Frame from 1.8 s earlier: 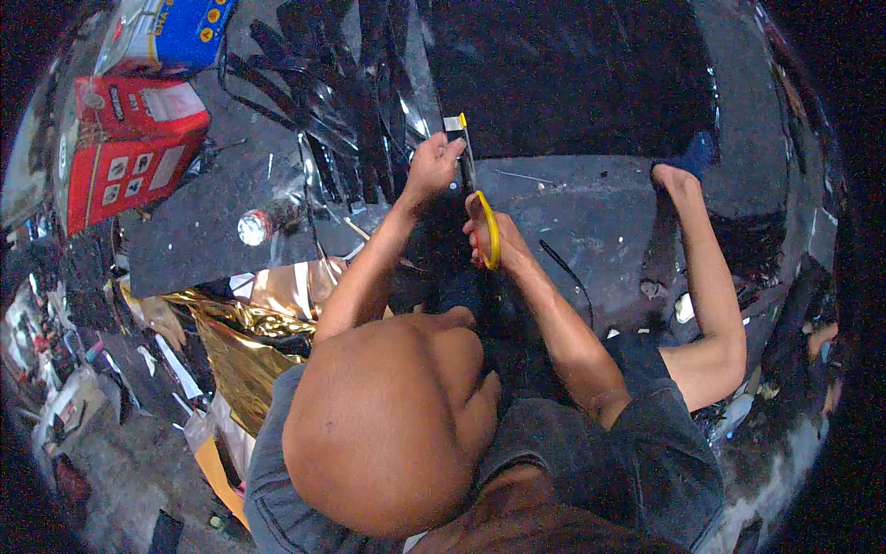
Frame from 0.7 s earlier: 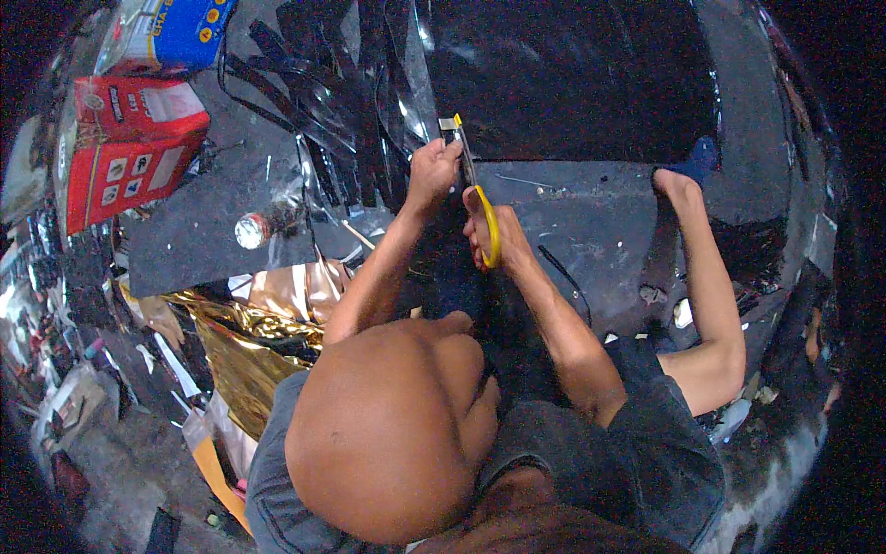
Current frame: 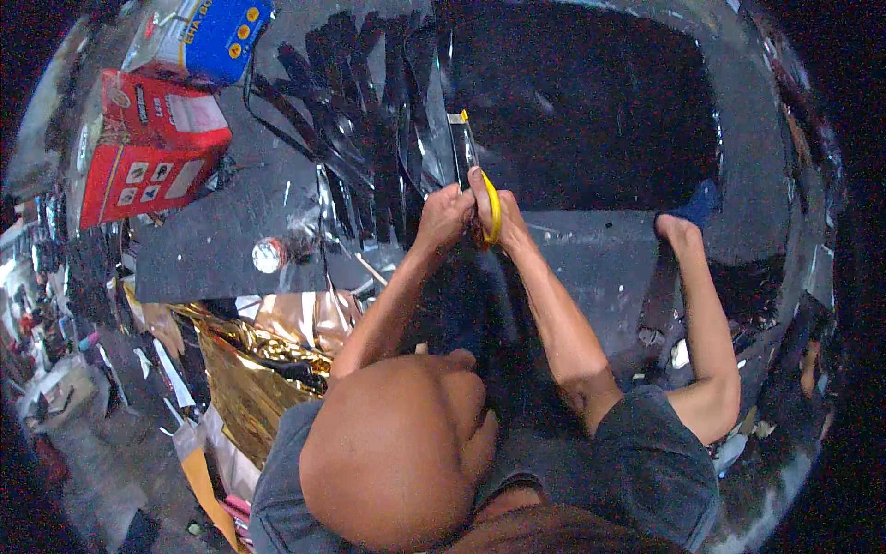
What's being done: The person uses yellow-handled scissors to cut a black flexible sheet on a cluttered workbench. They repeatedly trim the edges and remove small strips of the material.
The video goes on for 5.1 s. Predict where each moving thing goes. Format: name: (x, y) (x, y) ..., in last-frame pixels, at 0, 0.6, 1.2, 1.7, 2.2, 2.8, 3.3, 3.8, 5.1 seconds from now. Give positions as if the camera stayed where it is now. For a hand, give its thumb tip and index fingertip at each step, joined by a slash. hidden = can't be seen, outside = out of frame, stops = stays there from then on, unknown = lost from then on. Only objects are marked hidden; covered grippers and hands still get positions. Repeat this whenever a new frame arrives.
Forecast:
yellow and red handled scissors: (479, 180) (459, 56) (467, 17) (527, 264) (496, 263) (500, 253) (498, 242) (501, 236) (488, 9)
large glossy black sheet: (579, 111) (592, 99) (609, 96) (591, 127) (590, 132) (591, 132) (587, 126) (589, 120) (619, 97)
narrow black strip: (460, 159) (452, 111) (423, 119) hidden hidden hidden hidden hidden hidden
left hand: (473, 191)/(470, 209) (473, 202)/(470, 214) (406, 219)/(391, 217) (483, 158)/(469, 158) (479, 161)/(471, 174) (484, 160)/(474, 175) (487, 187)/(477, 197) (488, 185)/(487, 198) (430, 210)/(401, 200)
right hand: (472, 175)/(475, 215) (448, 42)/(459, 72) (462, 2)/(462, 43) (539, 259)/(515, 290) (509, 260)/(481, 294) (514, 247)/(491, 282) (495, 248)/(488, 275) (496, 240)/(497, 273) outside/(488, 36)

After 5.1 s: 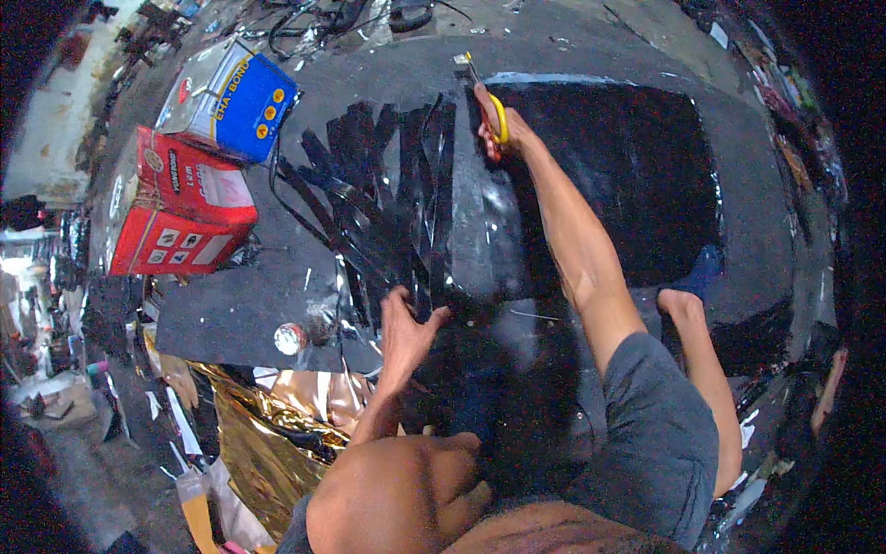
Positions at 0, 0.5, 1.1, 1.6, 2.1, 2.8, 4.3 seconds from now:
yellow and red handled scissors: (485, 104) (536, 352) (511, 345) (514, 336) (513, 332) (495, 221) (507, 366)
large glossy black sheet: (609, 180) (594, 210) (593, 218) (594, 220) (592, 220) (590, 190) (591, 219)
left hand: (435, 306)/(408, 296) (495, 255)/(480, 251) (493, 254)/(487, 261) (505, 283)/(501, 291) (502, 282)/(503, 291) (499, 287)/(502, 291) (489, 250)/(486, 256)
right hand: (480, 91)/(486, 132) (548, 349)/(525, 381) (506, 353)/(498, 371) (508, 340)/(507, 366) (505, 339)/(506, 367) (496, 213)/(494, 245) (517, 370)/(497, 396)

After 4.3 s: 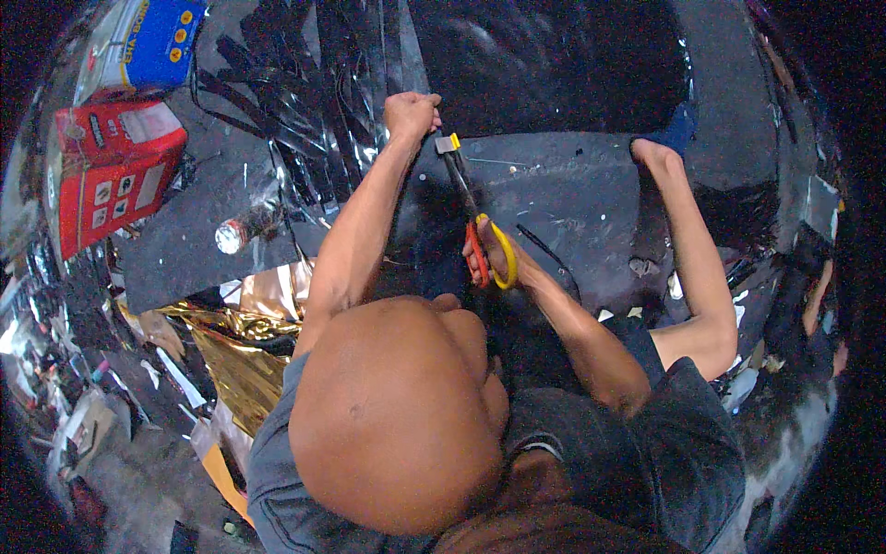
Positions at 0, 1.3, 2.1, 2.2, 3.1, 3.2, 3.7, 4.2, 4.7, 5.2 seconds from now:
yellow and red handled scissors: (473, 219) (468, 172) (468, 156) (468, 152) (434, 31) (429, 9) outside (515, 211) (489, 202) (490, 194)
large glossy black sheet: (551, 64) (549, 61) (548, 48) (549, 50) (549, 26) (549, 24) (562, 24) (561, 66) stops
narrow black strip: hidden hidden hidden hidden (423, 51) (420, 42) (378, 62) hidden hidden hidden
left hand: (438, 99)/(435, 106) (453, 122)/(453, 132) (455, 124)/(455, 134) (457, 123)/(459, 133) (451, 123)/(440, 141) (446, 125)/(435, 142) (393, 150)/(361, 132) (454, 106)/(450, 113) (453, 103)/(453, 106) (473, 133)/(465, 146)
right hand: (484, 220)/(469, 254) (465, 175)/(466, 212) (467, 167)/(468, 201) (462, 176)/(466, 192) (425, 13)/(429, 35) outside/(430, 26) outside (526, 207)/(505, 245) (489, 203)/(476, 226) (497, 191)/(486, 229)

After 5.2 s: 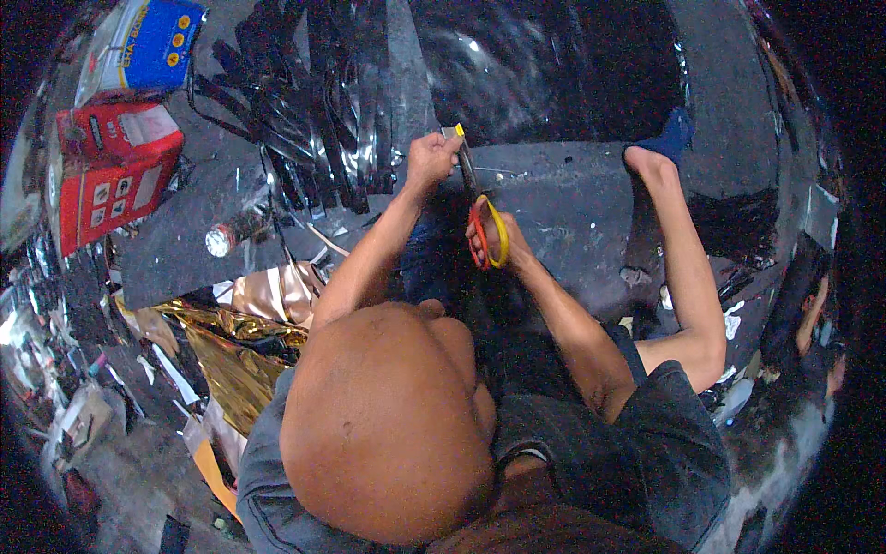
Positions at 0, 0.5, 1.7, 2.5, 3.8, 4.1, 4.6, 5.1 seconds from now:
yellow and red handled scissors: (476, 202) (473, 186) outside (513, 134) (459, 176) (458, 165) (457, 161) (448, 56)
large glossy black sheet: (554, 69) (550, 69) (540, 15) (551, 39) (549, 62) (545, 55) (539, 41) (545, 25)
left hand: (462, 140)/(454, 153) (458, 141)/(451, 155) (441, 145)/(429, 168) (475, 100)/(463, 107) (449, 118)/(444, 128) (445, 116)/(434, 126) (446, 116)/(444, 130) (448, 115)/(441, 130)
right hand: (483, 199)/(473, 236) (471, 188)/(474, 225) outside/(424, 13) (544, 127)/(509, 164) (460, 178)/(453, 211) (453, 168)/(453, 206) (457, 155)/(455, 201) (442, 41)/(448, 77)

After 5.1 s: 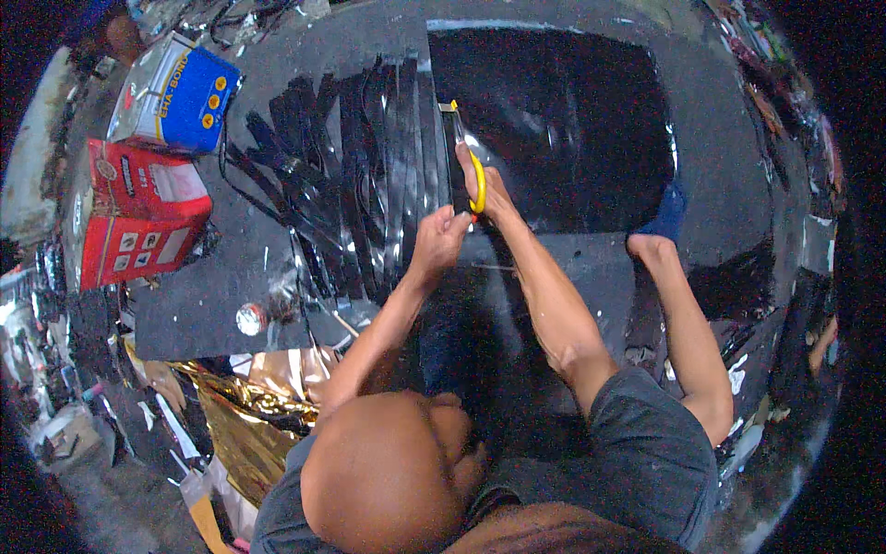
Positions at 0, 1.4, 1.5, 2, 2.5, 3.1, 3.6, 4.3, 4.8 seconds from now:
yellow and red handled scissors: (467, 157) (494, 321) (486, 311) (490, 277) (490, 269) (491, 254) (474, 139) (476, 52) (533, 248)
large glossy black sheet: (556, 130) (563, 164) (561, 165) (560, 163) (560, 163) (557, 148) (564, 127) (573, 122) (561, 134)
narrow black strip: hidden hidden hidden hidden hidden hidden (466, 156) (422, 156) hidden
left hand: (468, 217)/(461, 231) (469, 205)/(465, 214) (470, 205)/(467, 215) (472, 208)/(464, 218) (477, 221)/(464, 230) (479, 220)/(479, 229) (480, 222)/(477, 232) (427, 256)/(409, 260) (475, 203)/(471, 204)
right hand: (463, 143)/(466, 176) (506, 318)/(486, 346) (496, 313)/(479, 340) (493, 278)/(483, 308) (486, 273)/(481, 300) (491, 253)/(490, 291) (466, 131)/(471, 170) (475, 37)/(473, 77) (551, 239)/(520, 278)

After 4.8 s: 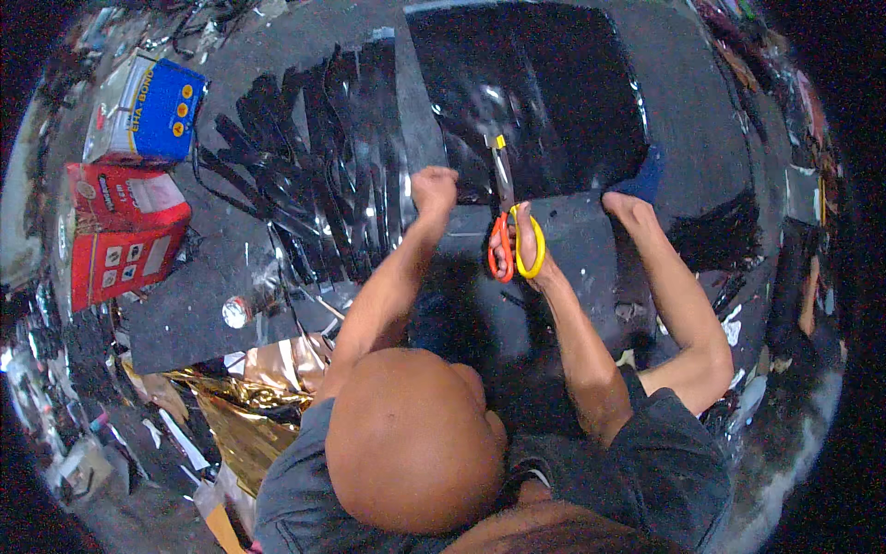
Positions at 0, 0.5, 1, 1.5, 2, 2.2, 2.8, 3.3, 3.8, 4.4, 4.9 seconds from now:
yellow and red handled scissors: (509, 211) (473, 292) (462, 263) (459, 255) (458, 241) (457, 243) (446, 173) (429, 93) (427, 23) (509, 288) (479, 269)
large glossy black sheet: (529, 100) (517, 138) (523, 134) (523, 133) (523, 137) (523, 136) (517, 121) (521, 100) (531, 96) (530, 138) (533, 142)
narrow black strip: hidden hidden hidden hidden hidden hidden (429, 162) (423, 131) (390, 143) hidden hidden
left hand: (449, 175)/(446, 176) (429, 177)/(429, 184) (431, 175)/(432, 179) (447, 198)/(443, 208) (446, 197)/(436, 212) (444, 198)/(439, 213) (444, 200)/(439, 216) (446, 208)/(433, 225) (410, 242)/(389, 240) (450, 179)/(443, 183) (452, 177)/(448, 188)
right hand: (527, 200)/(500, 242) (485, 288)/(466, 325) (471, 260)/(452, 292) (456, 257)/(455, 287) (451, 246)/(455, 279) (450, 249)/(458, 281) (441, 165)/(444, 207) (420, 76)/(430, 103) (423, 19)/(433, 52) (519, 278)/(499, 314) (484, 267)/(469, 299)

